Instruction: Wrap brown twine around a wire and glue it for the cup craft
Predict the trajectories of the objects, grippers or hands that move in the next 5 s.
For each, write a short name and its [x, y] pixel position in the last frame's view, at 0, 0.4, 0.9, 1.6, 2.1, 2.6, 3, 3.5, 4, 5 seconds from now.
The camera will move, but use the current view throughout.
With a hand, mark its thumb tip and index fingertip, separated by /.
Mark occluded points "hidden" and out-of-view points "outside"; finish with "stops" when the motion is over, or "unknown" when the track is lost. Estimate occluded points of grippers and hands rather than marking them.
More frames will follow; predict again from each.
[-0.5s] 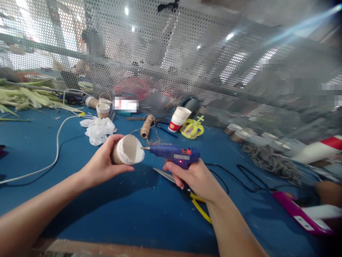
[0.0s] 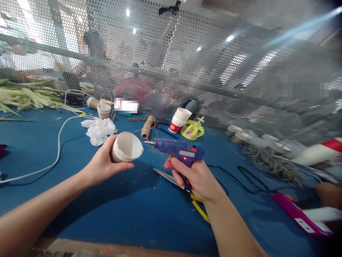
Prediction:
blue hot glue gun: [180, 152] [170, 155] [166, 159] [164, 160] [171, 156] [170, 154] [170, 155] [172, 156] [179, 156] [173, 159]
right hand: [170, 158]/[167, 166] [162, 157]/[154, 169] [154, 163]/[158, 169] [153, 167]/[165, 181] [161, 162]/[164, 173] [162, 154]/[155, 167] [158, 157]/[155, 170] [159, 161]/[167, 177] [166, 161]/[162, 164] [162, 164]/[165, 171]

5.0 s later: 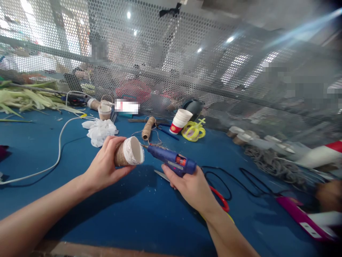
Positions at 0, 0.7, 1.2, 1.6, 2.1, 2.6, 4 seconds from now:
twine-wrapped paper cup with white lace trim: [129, 152] [128, 151] [128, 150] [127, 149] [125, 146] [124, 146] [130, 151]
blue hot glue gun: [174, 161] [175, 161] [174, 161] [174, 162] [174, 162] [174, 164] [170, 154]

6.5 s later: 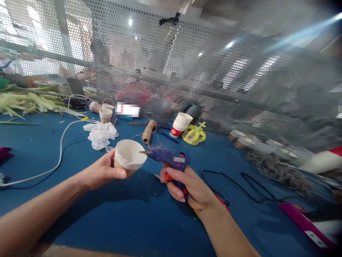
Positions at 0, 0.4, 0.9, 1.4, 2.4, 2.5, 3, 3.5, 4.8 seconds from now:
left hand: [128, 174]/[136, 153] [132, 173]/[127, 144] [133, 171]/[126, 142] [133, 167]/[126, 143] [130, 166]/[126, 140] [128, 164]/[127, 140] [131, 164]/[127, 144] [129, 165]/[129, 146] [133, 168]/[126, 143]
right hand: [164, 168]/[164, 180] [164, 164]/[162, 174] [162, 165]/[158, 176] [157, 167]/[156, 179] [164, 165]/[162, 174] [166, 162]/[162, 170] [158, 163]/[155, 174] [162, 164]/[162, 175] [159, 163]/[156, 173]

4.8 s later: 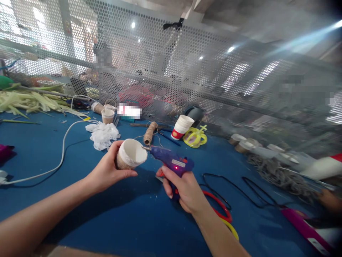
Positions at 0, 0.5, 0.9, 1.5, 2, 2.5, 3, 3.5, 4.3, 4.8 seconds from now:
blue hot glue gun: [174, 162] [175, 163] [181, 160] [170, 159] [172, 165] [176, 163] [175, 159] [176, 160] [175, 162] [179, 163]
right hand: [161, 165]/[158, 176] [163, 169]/[166, 183] [169, 167]/[166, 176] [166, 165]/[161, 175] [161, 169]/[169, 192] [164, 169]/[167, 182] [167, 164]/[162, 176] [165, 166]/[161, 177] [165, 167]/[161, 179] [166, 169]/[164, 179]

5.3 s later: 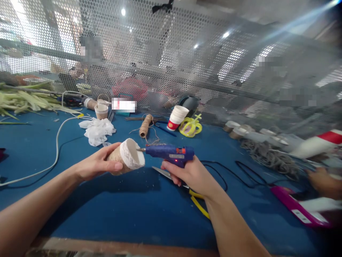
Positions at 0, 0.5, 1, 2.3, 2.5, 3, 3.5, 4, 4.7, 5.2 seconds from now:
twine-wrapped paper cup with white lace trim: [126, 157] [126, 163] [123, 164] [127, 168] [127, 169] [127, 173] [127, 172] [125, 163] [127, 155] [127, 150]
blue hot glue gun: [172, 153] [176, 153] [173, 158] [165, 152] [163, 153] [163, 155] [162, 156] [171, 154] [170, 156] [172, 152]
left hand: [122, 164]/[133, 151] [119, 169]/[136, 158] [115, 165]/[133, 160] [108, 180]/[134, 162] [109, 182]/[135, 163] [108, 184]/[137, 164] [107, 184]/[135, 163] [115, 169]/[134, 155] [127, 168]/[129, 146] [128, 163]/[125, 141]
right hand: [162, 162]/[165, 170] [165, 163]/[166, 170] [164, 169]/[167, 175] [162, 163]/[162, 175] [160, 163]/[161, 177] [162, 167]/[162, 180] [161, 167]/[161, 181] [161, 163]/[163, 170] [161, 164]/[172, 176] [162, 162]/[171, 176]

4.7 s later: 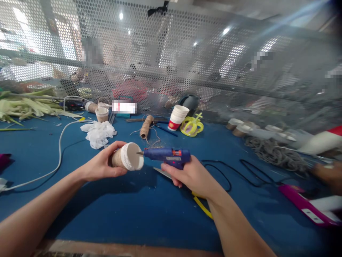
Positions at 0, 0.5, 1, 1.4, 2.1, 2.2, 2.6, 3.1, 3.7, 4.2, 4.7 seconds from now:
twine-wrapped paper cup with white lace trim: [127, 157] [127, 152] [125, 149] [123, 147] [123, 148] [123, 147] [123, 149] [123, 147] [120, 147] [121, 146] [132, 151]
blue hot glue gun: [169, 157] [172, 153] [169, 156] [170, 154] [164, 161] [168, 155] [166, 155] [166, 156] [159, 158] [167, 151] [177, 140]
left hand: [127, 170]/[129, 148] [128, 165]/[125, 143] [128, 161]/[123, 137] [128, 160]/[121, 138] [124, 157]/[116, 138] [125, 158]/[119, 136] [126, 159]/[121, 140] [124, 158]/[119, 134] [120, 154]/[115, 138] [126, 158]/[118, 139] [132, 161]/[130, 144]
right hand: [161, 165]/[172, 177] [162, 163]/[172, 177] [160, 165]/[165, 176] [160, 164]/[162, 174] [155, 169]/[163, 182] [157, 165]/[165, 180] [157, 164]/[165, 180] [156, 165]/[160, 178] [151, 166]/[153, 177] [158, 162]/[156, 168] [172, 145]/[176, 149]

